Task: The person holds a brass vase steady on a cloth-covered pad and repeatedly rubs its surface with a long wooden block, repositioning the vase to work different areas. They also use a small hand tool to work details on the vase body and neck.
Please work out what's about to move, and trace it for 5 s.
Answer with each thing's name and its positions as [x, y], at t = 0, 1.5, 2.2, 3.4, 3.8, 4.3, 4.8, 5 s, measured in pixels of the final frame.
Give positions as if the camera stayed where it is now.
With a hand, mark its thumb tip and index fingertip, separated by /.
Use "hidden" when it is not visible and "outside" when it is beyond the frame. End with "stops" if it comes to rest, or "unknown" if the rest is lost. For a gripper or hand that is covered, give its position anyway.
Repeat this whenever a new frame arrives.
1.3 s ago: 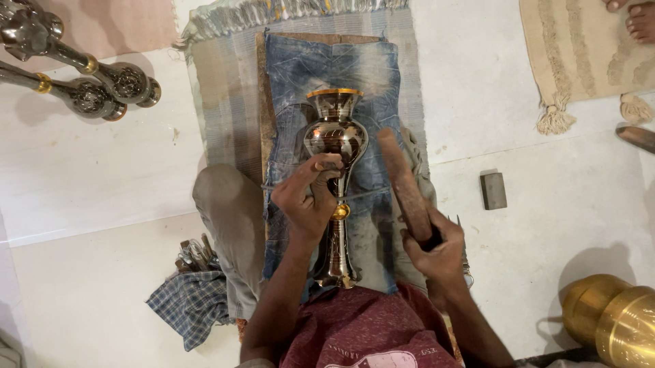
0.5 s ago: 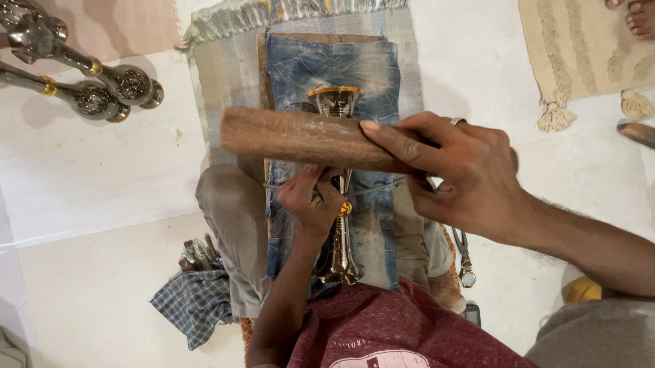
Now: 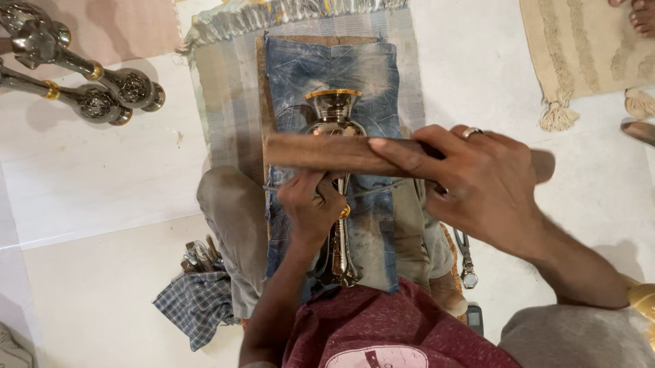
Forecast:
long wooden block: [407, 158] [398, 163] [398, 175] [386, 107] [430, 106] [421, 154] [408, 149] [403, 123]
small metal chisel: hidden hidden [307, 138] [334, 126] [354, 126] [373, 144] [332, 126] [334, 125]
left hand: [329, 180]/[332, 155] [330, 169]/[347, 159] [320, 146]/[311, 125] [323, 151]/[333, 114] [338, 148]/[360, 119] [342, 142]/[381, 136] [320, 132]/[325, 112] [322, 132]/[325, 109]
right hand: [420, 166]/[389, 137] [426, 177]/[409, 142] [376, 207]/[392, 179] [440, 150]/[415, 106] [443, 177]/[445, 122] [427, 198]/[444, 154] [419, 200]/[427, 151] [438, 179]/[433, 123]

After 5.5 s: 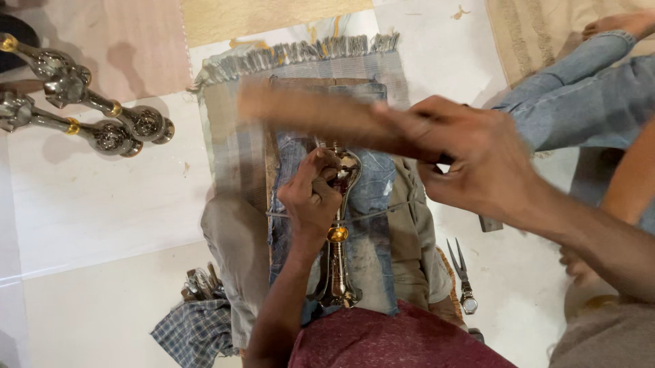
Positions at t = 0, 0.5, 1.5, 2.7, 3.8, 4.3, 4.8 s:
long wooden block: [370, 126] [398, 158] [399, 143] [371, 118] [426, 179] [406, 160] [386, 159]
small metal chisel: [325, 159] [328, 158] [334, 155] [330, 153] [357, 173] [335, 161] [332, 167]
left hand: [318, 173]/[326, 156] [318, 184]/[320, 166] [318, 156]/[336, 148] [321, 158]/[329, 141] [339, 181]/[360, 168] [330, 172]/[341, 155] [320, 185]/[323, 167]
right hand: [422, 163]/[376, 111] [409, 171]/[339, 155] [447, 168]/[419, 135] [426, 161]/[390, 104] [442, 215]/[455, 165] [456, 189]/[434, 156] [432, 171]/[360, 146]

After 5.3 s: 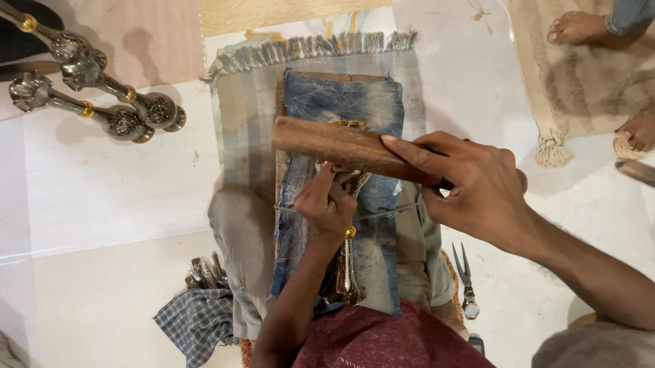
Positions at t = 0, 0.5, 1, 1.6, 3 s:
long wooden block: [394, 158] [401, 167] [415, 179] [421, 226] [360, 294]
small metal chisel: [338, 171] hidden hidden [372, 187] [264, 214]
dark brass vase with gold bands: [346, 210] [342, 212] [338, 213] [339, 213] [357, 200]
left hand: [330, 178]/[332, 154] [341, 182]/[353, 160] [344, 184]/[362, 167] [357, 175]/[390, 184] [278, 220]/[270, 208]
right hand: [432, 188]/[389, 139] [446, 187]/[421, 158] [456, 220]/[443, 177] [426, 269]/[440, 231] [375, 305]/[372, 284]

